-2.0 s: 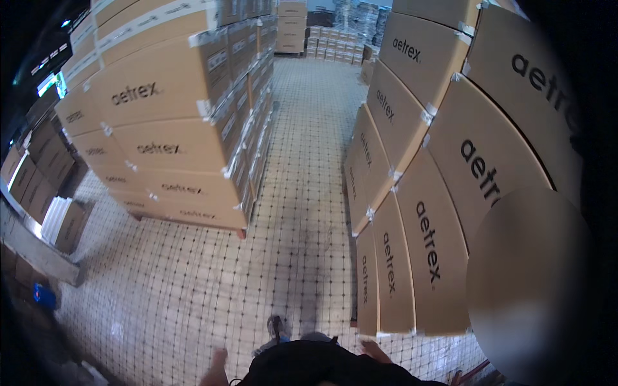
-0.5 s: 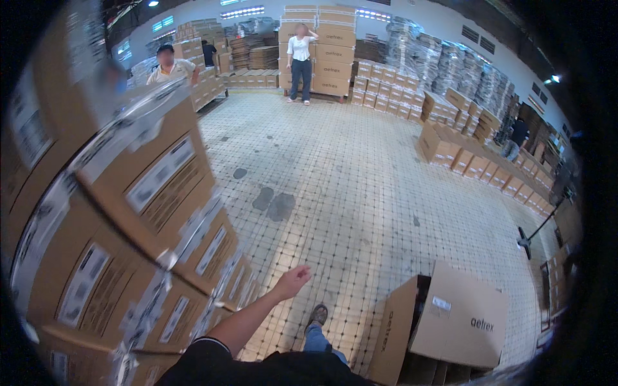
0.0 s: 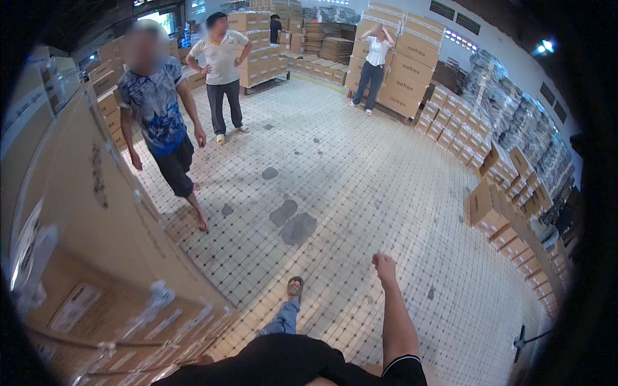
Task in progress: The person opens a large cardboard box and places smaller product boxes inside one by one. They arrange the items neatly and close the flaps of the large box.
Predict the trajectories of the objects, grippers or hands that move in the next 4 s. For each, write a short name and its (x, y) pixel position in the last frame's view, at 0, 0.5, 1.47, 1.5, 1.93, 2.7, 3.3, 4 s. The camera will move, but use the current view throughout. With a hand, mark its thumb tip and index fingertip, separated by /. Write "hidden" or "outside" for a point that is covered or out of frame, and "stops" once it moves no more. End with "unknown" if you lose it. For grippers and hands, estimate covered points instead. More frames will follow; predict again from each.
left hand: (215, 340)/(213, 343) (303, 200)/(301, 201) (288, 156)/(283, 161) (288, 152)/(282, 157) (291, 107)/(288, 111) (285, 91)/(282, 94) (293, 76)/(292, 78) (305, 67)/(304, 69)
right hand: (377, 255)/(372, 262) (362, 267)/(365, 278) (343, 134)/(344, 139) (342, 139)/(343, 144) (333, 123)/(335, 128) (327, 101)/(328, 105) (319, 72)/(321, 74) (329, 82)/(330, 84)

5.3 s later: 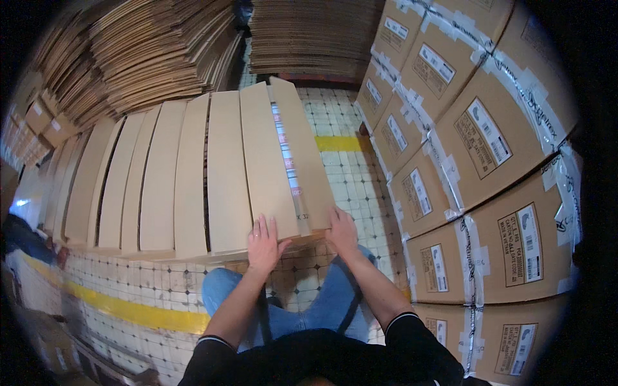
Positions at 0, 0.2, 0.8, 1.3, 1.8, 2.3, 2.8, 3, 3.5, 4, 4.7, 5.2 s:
long cardboard carton of shoe boxes: (288, 162) (289, 165) (286, 151) (279, 149) (279, 152) (284, 175) (285, 179) (286, 176) (285, 177) (289, 194) stops
left hand: (283, 239)/(271, 214) (258, 225)/(250, 220) (231, 85)/(220, 98) (231, 77)/(218, 90) (231, 85)/(217, 98) (278, 242)/(275, 225) (249, 210)/(244, 196) (224, 210)/(224, 201) (229, 209)/(227, 198) (228, 208)/(228, 198) (232, 211)/(228, 203) (233, 212)/(226, 206)
right hand: (321, 224)/(330, 207) (336, 200)/(344, 210) (338, 78)/(351, 93) (334, 71)/(347, 84) (332, 78)/(344, 90) (329, 238)/(334, 227) (352, 213)/(348, 204) (366, 204)/(362, 198) (287, 232)/(295, 223) (317, 281)/(319, 274) (339, 215)/(337, 198) (338, 215)/(336, 198)

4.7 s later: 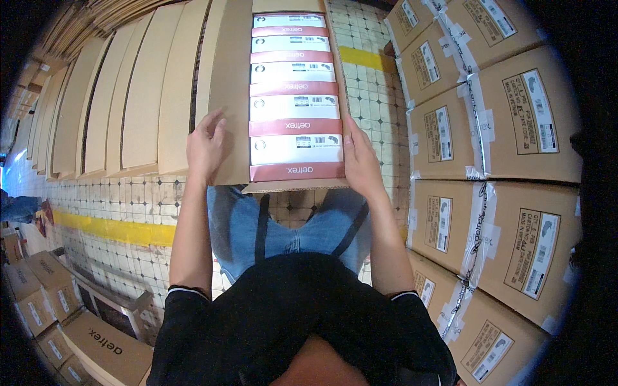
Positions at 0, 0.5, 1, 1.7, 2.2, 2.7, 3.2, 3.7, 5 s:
long cardboard carton of shoe boxes: (294, 102) (293, 99) (294, 90) (297, 79) (298, 71) (291, 63) (290, 71) (285, 50) (251, 78)
long cardboard carton of shoe boxes: (188, 89) (188, 89) (188, 89) (188, 89) (188, 89) (188, 89) (188, 89) (188, 89) (212, 82)
left hand: (223, 121)/(220, 111) (224, 122)/(218, 115) (223, 122)/(218, 114) (251, 121)/(242, 110) (244, 115)/(239, 98) (240, 97)/(240, 75) (251, 103)/(248, 80) (226, 96)/(228, 81) (175, 160)/(169, 150)
right hand: (349, 138)/(350, 118) (348, 139)/(349, 118) (348, 140)/(348, 119) (348, 142)/(347, 121) (353, 143)/(351, 124) (346, 62)/(343, 41) outside/(305, 6) unknown

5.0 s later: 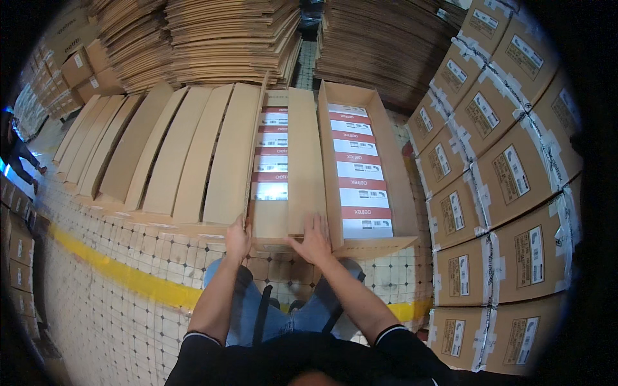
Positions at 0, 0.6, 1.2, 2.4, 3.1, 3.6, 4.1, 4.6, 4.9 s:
long cardboard carton of shoe boxes: (288, 169) (284, 170) (288, 174) (285, 173) (279, 181) (285, 180) stops
left hand: (249, 228)/(244, 218) (245, 217)/(239, 218) (245, 155)/(236, 161) (259, 202)/(257, 186) (250, 200)/(250, 184) (254, 203)/(250, 182) (268, 266)/(249, 214) (269, 264)/(247, 216) (261, 234)/(252, 210)
right hand: (296, 235)/(309, 213) (309, 229)/(317, 211) (334, 146)/(343, 153) (272, 221)/(281, 208) (286, 256)/(293, 248) (330, 223)/(329, 203) (330, 226)/(326, 206) (328, 229)/(323, 211) (328, 231)/(325, 211)

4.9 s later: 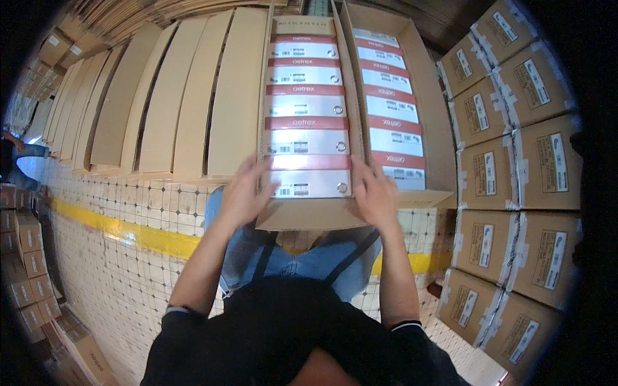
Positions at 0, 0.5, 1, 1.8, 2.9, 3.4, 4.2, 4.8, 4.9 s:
long cardboard carton of shoe boxes: (307, 120) (310, 115) (310, 115) (299, 108) (308, 100) stops
long cardboard carton of shoe boxes: (217, 95) (217, 95) (217, 95) (217, 95) (217, 95) (217, 95) (217, 95) (230, 89) (230, 91)
left hand: (278, 187)/(266, 157) (242, 120)/(230, 101) (240, 125)/(227, 105) stops
right hand: (359, 184)/(356, 159) (347, 163)/(357, 148) (316, 40)/(311, 45) outside (233, 215)/(234, 211) (233, 213)/(235, 212) (230, 226)/(229, 221) (220, 182)/(224, 158) (219, 183)/(225, 155)

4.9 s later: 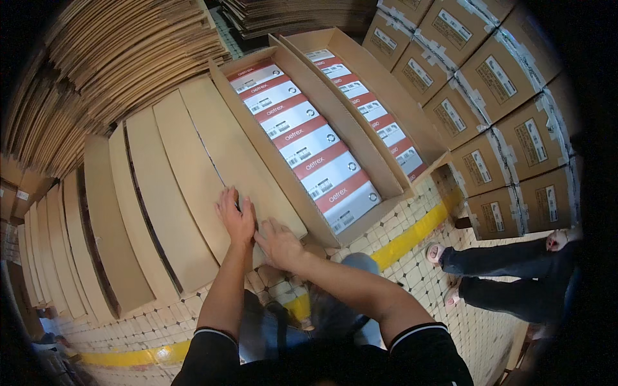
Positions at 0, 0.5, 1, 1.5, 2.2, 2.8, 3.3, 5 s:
long cardboard carton of shoe boxes: (218, 170) (221, 179) (225, 189) (236, 210) (236, 218) (222, 209) (224, 202) (216, 202)
left hand: (246, 200)/(234, 189) (247, 264)/(227, 245) (222, 261)/(219, 261) (178, 231)/(172, 242) (179, 236)/(173, 249) (243, 278)/(214, 258) (216, 249)/(214, 239) (207, 242)/(190, 229)
right hand: (269, 258)/(259, 231) (268, 244)/(255, 221) (302, 219)/(293, 205) (297, 170)/(282, 150) (296, 175)/(280, 154) (273, 261)/(270, 239) (244, 246)/(248, 232) (244, 204)/(247, 207)

